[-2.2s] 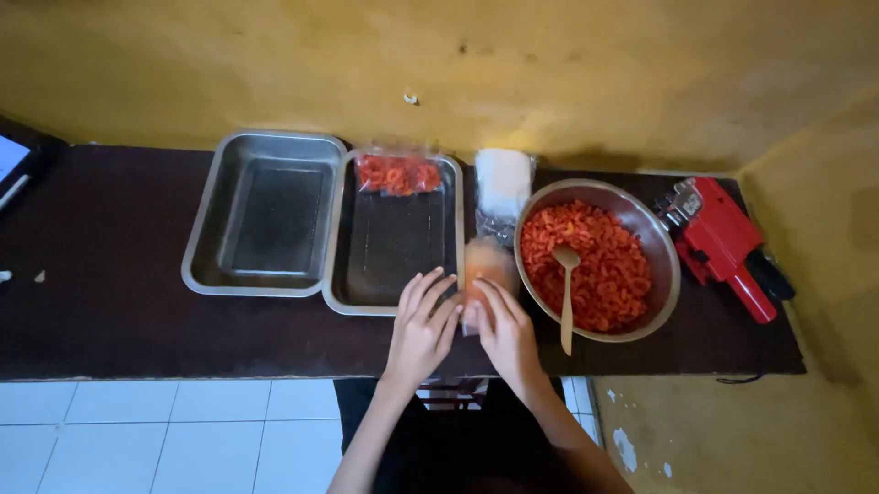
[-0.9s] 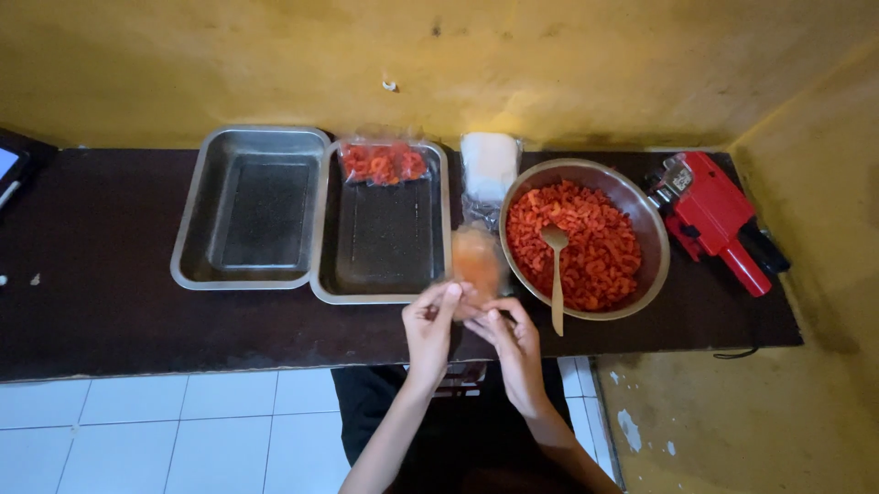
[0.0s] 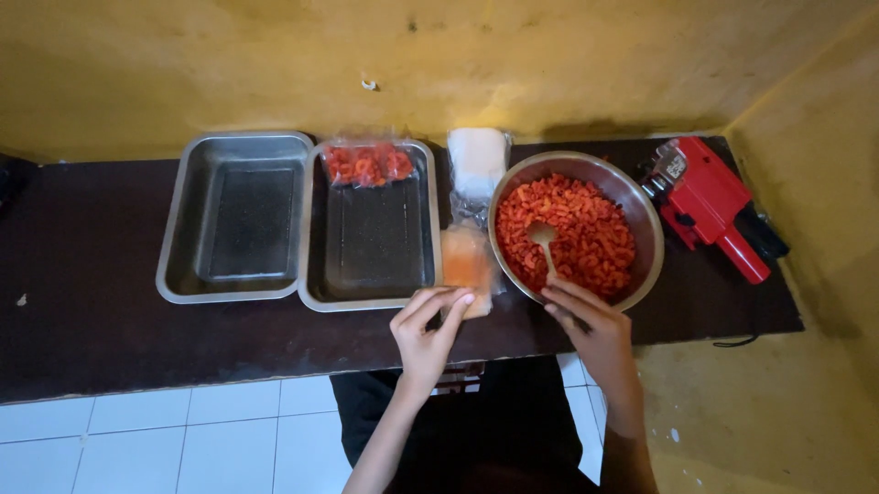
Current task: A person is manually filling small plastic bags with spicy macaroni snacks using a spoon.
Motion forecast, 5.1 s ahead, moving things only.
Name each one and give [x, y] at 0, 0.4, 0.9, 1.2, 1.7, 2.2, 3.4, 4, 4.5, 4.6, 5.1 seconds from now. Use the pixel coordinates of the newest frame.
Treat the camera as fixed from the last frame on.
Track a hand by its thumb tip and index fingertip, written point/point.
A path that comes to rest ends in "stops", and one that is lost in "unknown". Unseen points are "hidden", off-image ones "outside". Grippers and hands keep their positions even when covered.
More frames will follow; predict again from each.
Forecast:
metal spoon: [551, 265] [579, 305] [543, 314] [530, 312] [537, 310] [600, 293] [595, 289] [546, 297] [541, 297] [549, 292] [607, 279]
small clear plastic bag: [464, 292] [466, 292] [467, 301] [473, 314] [475, 305] [466, 290] [475, 292] [492, 296] [488, 295] stops
left hand: [471, 298]/[469, 290] [471, 295]/[467, 292] [491, 310]/[486, 301] [489, 304]/[475, 288] [485, 309]/[481, 297] [466, 293]/[463, 294] [479, 292]/[486, 286] [487, 298]/[494, 284] [457, 288]/[470, 273] [457, 289]/[473, 274] [454, 282]/[469, 271]
right hand: [548, 317]/[544, 289] [639, 336]/[626, 328] [588, 331]/[573, 321] [588, 303]/[567, 308] [597, 311]/[576, 320] [673, 324]/[645, 324] [672, 283]/[649, 297] [593, 287]/[573, 301] [586, 310]/[567, 315] [601, 312]/[580, 313] [696, 297]/[661, 296]

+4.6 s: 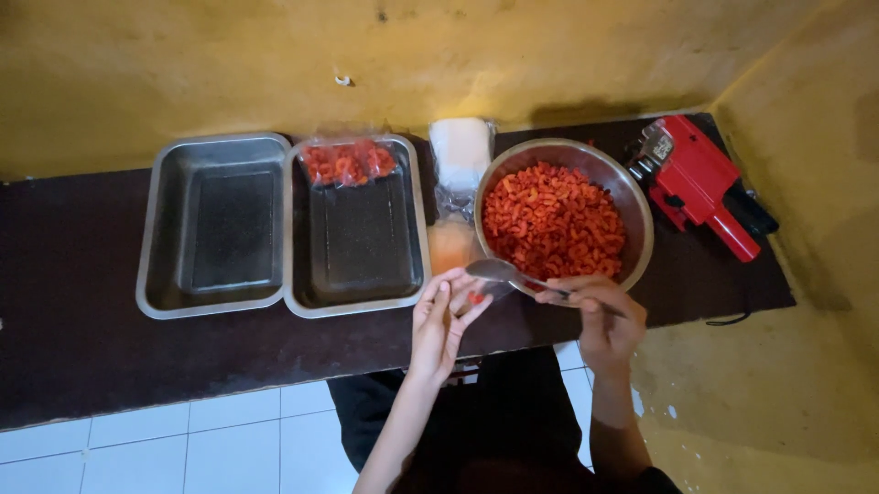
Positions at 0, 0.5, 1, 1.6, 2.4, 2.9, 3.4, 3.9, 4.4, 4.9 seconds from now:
metal spoon: [536, 284] [595, 267] [555, 266] [564, 271] [566, 277] [486, 282] [525, 252] [582, 260] [558, 265] [569, 271]
small clear plastic bag: [477, 288] [474, 284] [473, 284] [472, 288] [461, 297] [419, 300] [400, 275] [443, 249] [459, 256] [461, 263]
left hand: [445, 284]/[461, 268] [442, 277]/[457, 265] [457, 287]/[455, 262] [451, 300]/[444, 269] [436, 309]/[429, 280] [397, 310]/[388, 277] [385, 286]/[384, 264] [420, 261]/[419, 233] [435, 277]/[432, 237] [434, 288]/[436, 246]
right hand: [589, 302]/[569, 303] [684, 281]/[650, 281] [588, 261]/[569, 271] [635, 254]/[610, 265] [638, 257]/[613, 272] [535, 260]/[519, 275] [593, 257]/[576, 245] [641, 250]/[614, 264] [600, 257]/[574, 272] [624, 258]/[592, 277]

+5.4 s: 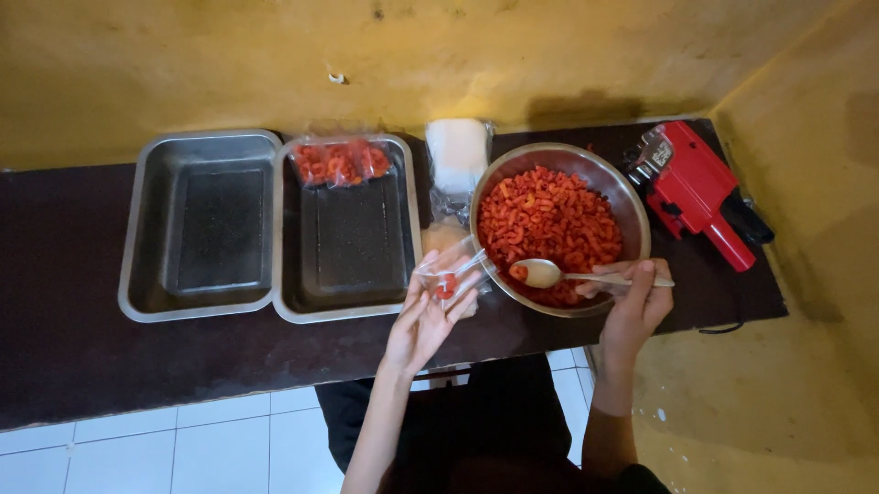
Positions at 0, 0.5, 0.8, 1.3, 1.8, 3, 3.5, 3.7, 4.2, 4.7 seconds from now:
metal spoon: [584, 277] [580, 279] [580, 277] [599, 267] [544, 260] [580, 260] [551, 265] [555, 264] [565, 260] [556, 258]
right hand: [654, 263]/[627, 277] [651, 264]/[622, 277] [650, 260]/[624, 275] [681, 256]/[653, 266] [602, 243]/[575, 263] [646, 259]/[613, 268] [585, 260]/[562, 272] [601, 255]/[573, 270] [623, 242]/[596, 257] [609, 244]/[584, 262]

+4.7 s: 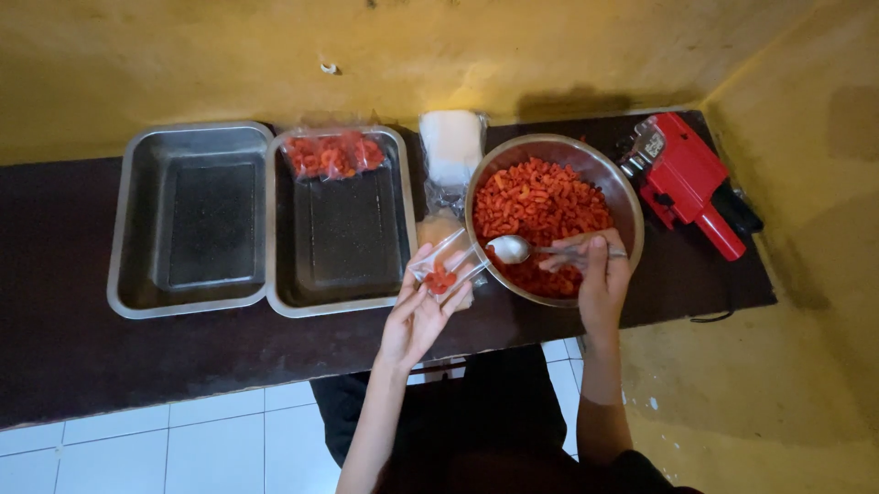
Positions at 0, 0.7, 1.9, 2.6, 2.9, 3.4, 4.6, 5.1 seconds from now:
metal spoon: [551, 250] [566, 250] [563, 263] [579, 263] [583, 262] [534, 253] [557, 256] [580, 258]
right hand: [604, 235]/[579, 253] [635, 229]/[613, 249] [601, 258]/[579, 268] [646, 243]/[615, 262] [655, 242]/[625, 259] [599, 243]/[572, 260] [614, 238]/[585, 258] [656, 236]/[626, 258]

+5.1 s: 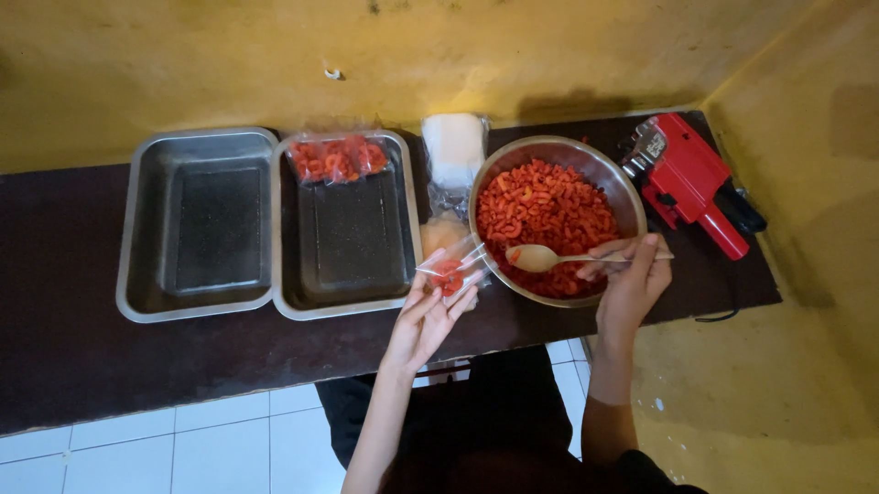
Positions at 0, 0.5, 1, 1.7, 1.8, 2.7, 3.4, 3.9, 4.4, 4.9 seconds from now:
metal spoon: [582, 258] [523, 258] [563, 254] [563, 258] [566, 257] [542, 255] [549, 261] [575, 249] [546, 247] [556, 245]
right hand: [657, 236]/[628, 257] [572, 245]/[548, 263] [641, 260]/[602, 261] [628, 238]/[601, 261] [635, 236]/[610, 257] [612, 251]/[578, 261] [617, 266]/[577, 269] [656, 254]/[610, 259] [593, 238]/[565, 257] [620, 227]/[594, 247]

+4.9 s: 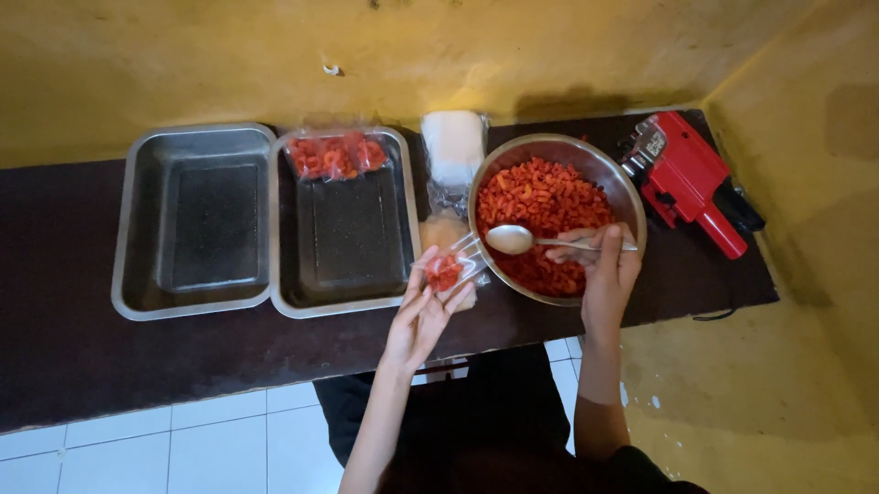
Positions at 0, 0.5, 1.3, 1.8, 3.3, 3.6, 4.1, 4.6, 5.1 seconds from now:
metal spoon: [556, 243] [554, 242] [577, 247] [546, 255] [556, 250] [555, 251] [568, 247] [560, 245] [544, 260]
right hand: [621, 225]/[595, 246] [612, 227]/[585, 246] [659, 230]/[632, 251] [613, 238]/[582, 258] [611, 233]/[580, 255] [597, 236]/[572, 260] [632, 227]/[608, 246] [633, 229]/[601, 249] [605, 252]/[571, 262]

